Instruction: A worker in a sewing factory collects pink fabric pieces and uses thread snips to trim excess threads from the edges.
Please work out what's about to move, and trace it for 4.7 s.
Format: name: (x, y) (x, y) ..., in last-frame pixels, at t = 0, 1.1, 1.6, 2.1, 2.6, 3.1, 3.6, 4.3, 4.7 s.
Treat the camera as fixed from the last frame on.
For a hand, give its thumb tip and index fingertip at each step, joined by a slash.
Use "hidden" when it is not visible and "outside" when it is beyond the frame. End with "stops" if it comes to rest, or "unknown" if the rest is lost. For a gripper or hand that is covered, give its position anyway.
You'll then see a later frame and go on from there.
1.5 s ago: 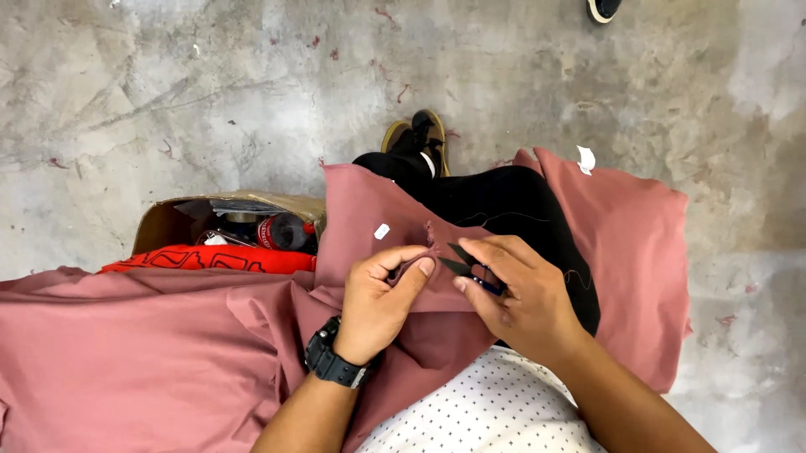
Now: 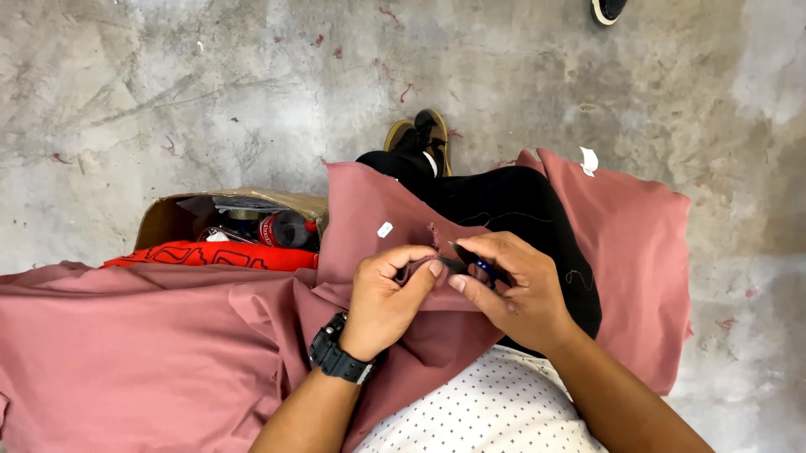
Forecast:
thread snips with blue handle: (476, 267) (487, 245) (489, 253) (512, 235) (486, 268) (522, 247) (518, 182) (512, 78) (582, 45)
pink fabric piece with white sticker: (413, 299) (423, 294) (416, 291) (415, 293) (411, 297) (418, 308) (401, 298) (387, 272) (407, 306)
left hand: (438, 267)/(445, 263) (445, 276)/(449, 270) (440, 273)/(441, 267) (442, 278)/(450, 274) (434, 274)/(444, 271) (419, 260)/(431, 265) (383, 267)/(382, 256) (381, 293)/(376, 290) (411, 304)/(412, 303)
right hand: (456, 276)/(461, 239) (466, 248)/(466, 248) (475, 239)/(479, 241) (472, 251)/(474, 247) (469, 261)/(470, 265) (494, 249)/(493, 254) (487, 260)/(479, 248) (517, 91)/(516, 41) (563, 68)/(582, 5)

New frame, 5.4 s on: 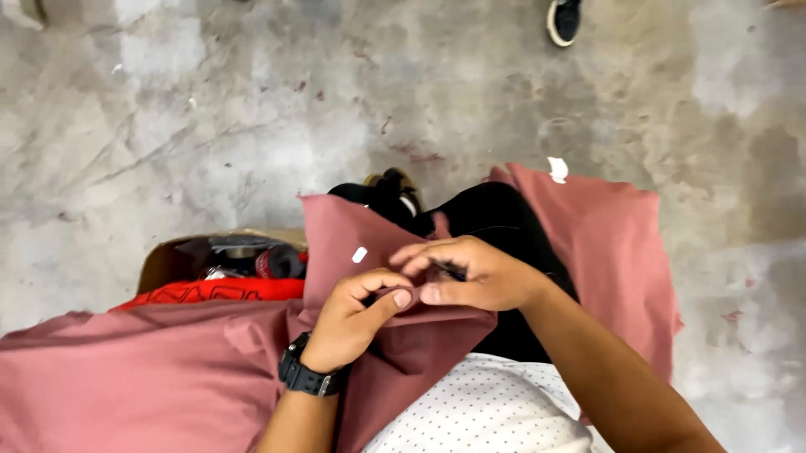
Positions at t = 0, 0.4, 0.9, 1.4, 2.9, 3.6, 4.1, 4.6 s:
thread snips with blue handle: (451, 269) (466, 270) (468, 258) (459, 254) (441, 264) (435, 267) stops
pink fabric piece with white sticker: (393, 321) (396, 313) (396, 308) (393, 305) stops
left hand: (404, 298)/(413, 294) (389, 275)/(402, 282) (392, 264)/(399, 277) (396, 269)/(405, 264) (398, 268)/(402, 257) stops
right hand: (431, 292)/(415, 275) (437, 286)/(443, 293) (442, 270)/(444, 281) (432, 263)/(431, 246) (425, 270)/(422, 237) (422, 274)/(417, 240) stops

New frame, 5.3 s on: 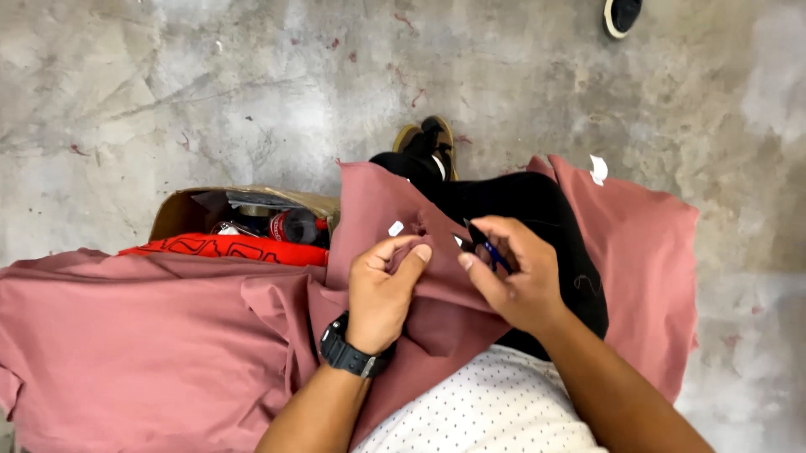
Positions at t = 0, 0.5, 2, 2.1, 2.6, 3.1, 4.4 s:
thread snips with blue handle: (486, 248) (474, 261) (474, 261) (474, 261) (478, 262) (470, 261) (467, 261)
right hand: (464, 261)/(474, 229) (456, 266)/(461, 236) (457, 263)/(460, 234) (457, 264)/(461, 234) (458, 266)/(464, 233) (452, 265)/(457, 235) (451, 271)/(455, 240)

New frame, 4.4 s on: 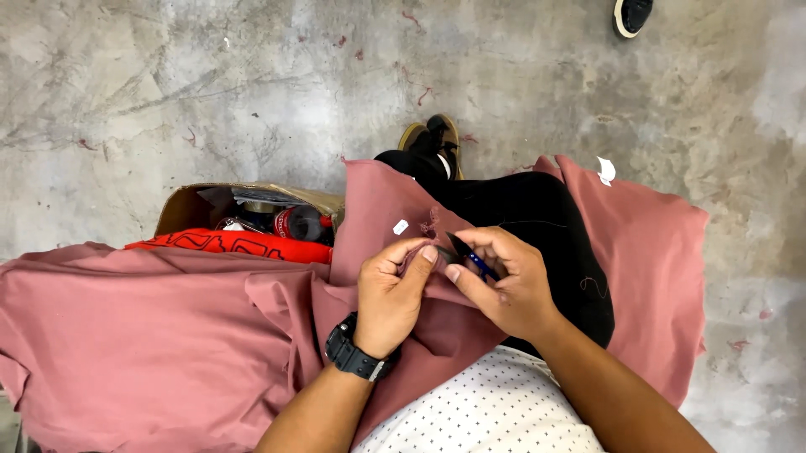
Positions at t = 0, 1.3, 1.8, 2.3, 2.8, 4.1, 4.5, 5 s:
thread snips with blue handle: (469, 258) (484, 253) (482, 268) (520, 253) (516, 250) (511, 263) (497, 271) (574, 183)
left hand: (433, 252)/(444, 245) (444, 266)/(452, 252) (447, 270)/(454, 262) (446, 267)/(453, 265) (452, 270)/(457, 277) (447, 275)/(451, 286) (437, 273)/(443, 282) (420, 277)/(427, 258)
right hand: (452, 268)/(457, 237) (456, 250)/(457, 256) (483, 256)/(479, 249) (490, 253)/(491, 267) (483, 254)/(485, 265) (477, 270)/(478, 281) (469, 279)/(473, 282) (546, 183)/(544, 185)

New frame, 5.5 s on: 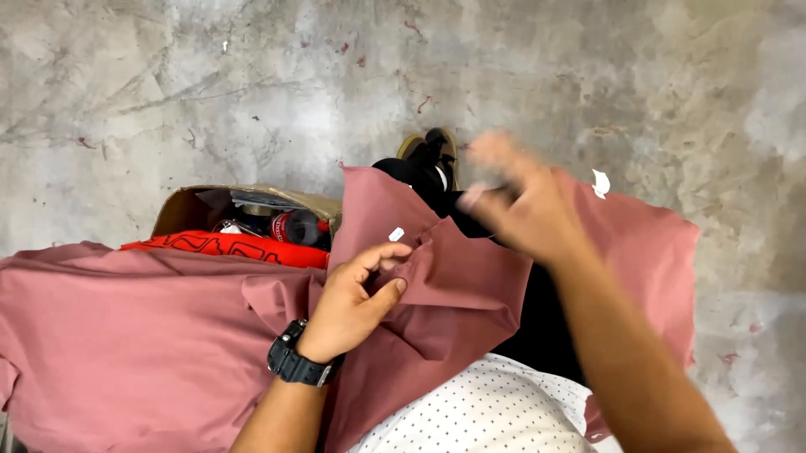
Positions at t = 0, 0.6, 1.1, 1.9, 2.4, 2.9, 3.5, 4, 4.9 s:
thread snips with blue handle: (506, 195) (469, 251) (477, 258) (446, 267) (446, 269) (446, 267) (444, 266) (447, 265) (439, 265)
pink fabric piece with white sticker: (422, 297) (411, 298) (405, 296) (401, 298) stops
left hand: (397, 288)/(409, 252) (389, 269)/(400, 273) (392, 264)/(396, 275) (400, 258)/(408, 250) stops
right hand: (470, 199)/(474, 154) (435, 272)/(432, 265) (440, 269)/(447, 282) (435, 274)/(430, 234) (435, 273)/(430, 235) (433, 271)/(431, 236) (431, 271)/(427, 236) stops

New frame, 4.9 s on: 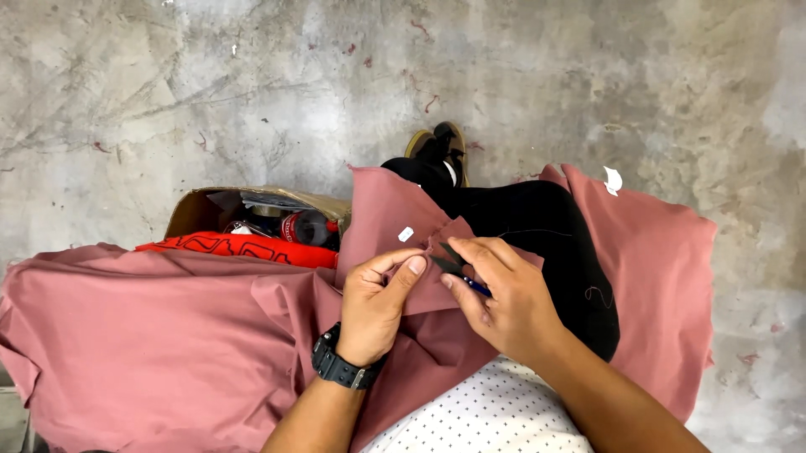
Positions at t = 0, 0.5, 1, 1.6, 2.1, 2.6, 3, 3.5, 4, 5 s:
thread snips with blue handle: (461, 269) (462, 268) (483, 256) (460, 269) (459, 269) (461, 267) (465, 264) (482, 260) (464, 269) (462, 269)
right hand: (448, 274)/(447, 242) (447, 274)/(447, 242) (462, 264)/(464, 225) (450, 270)/(444, 238) (447, 272)/(443, 241) (443, 273)/(444, 241) (444, 272)/(447, 241) (460, 267)/(466, 229) (452, 273)/(450, 240) (444, 277)/(445, 241)

